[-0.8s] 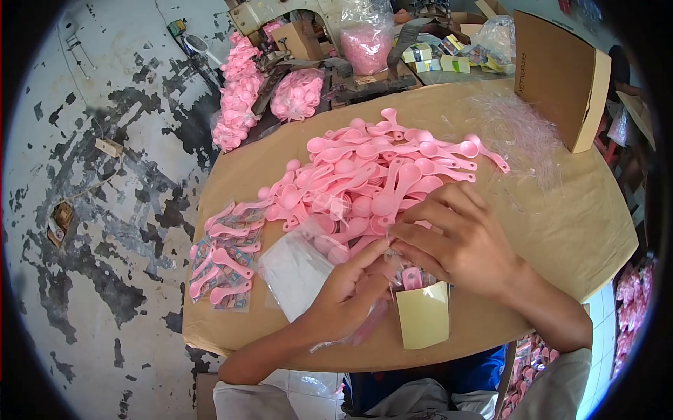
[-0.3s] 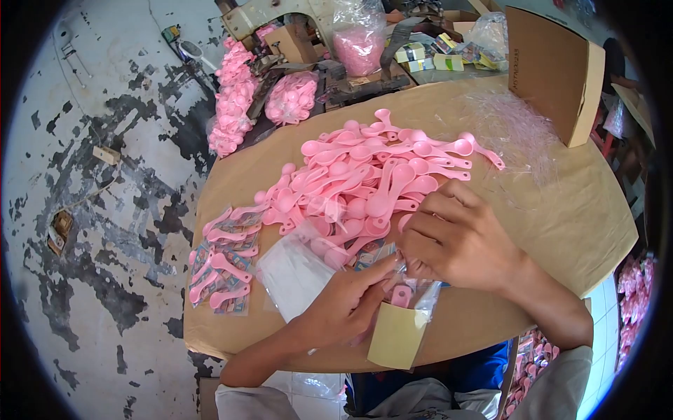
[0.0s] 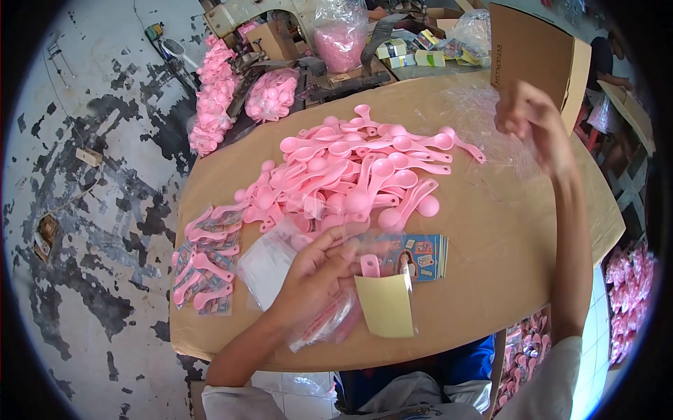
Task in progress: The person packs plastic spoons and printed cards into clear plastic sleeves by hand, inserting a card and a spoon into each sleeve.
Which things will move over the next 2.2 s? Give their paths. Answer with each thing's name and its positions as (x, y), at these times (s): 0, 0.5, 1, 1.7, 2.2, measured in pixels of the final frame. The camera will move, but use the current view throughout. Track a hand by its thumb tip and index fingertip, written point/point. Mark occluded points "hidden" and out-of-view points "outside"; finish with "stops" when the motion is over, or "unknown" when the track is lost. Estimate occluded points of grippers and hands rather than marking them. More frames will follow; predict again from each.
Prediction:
clear plastic sleeve with yellow-backed card and pink spoon: (385, 297) (372, 282) (378, 278) (381, 284) (360, 273)
left hand: (352, 246)/(368, 229) (342, 238)/(365, 225) (351, 246)/(361, 227) (351, 259)/(360, 253) (344, 273)/(324, 241)
right hand: (519, 120)/(521, 121) (385, 256)/(376, 244) (386, 238)/(372, 229) (416, 251)/(392, 254) (422, 221)/(399, 223)

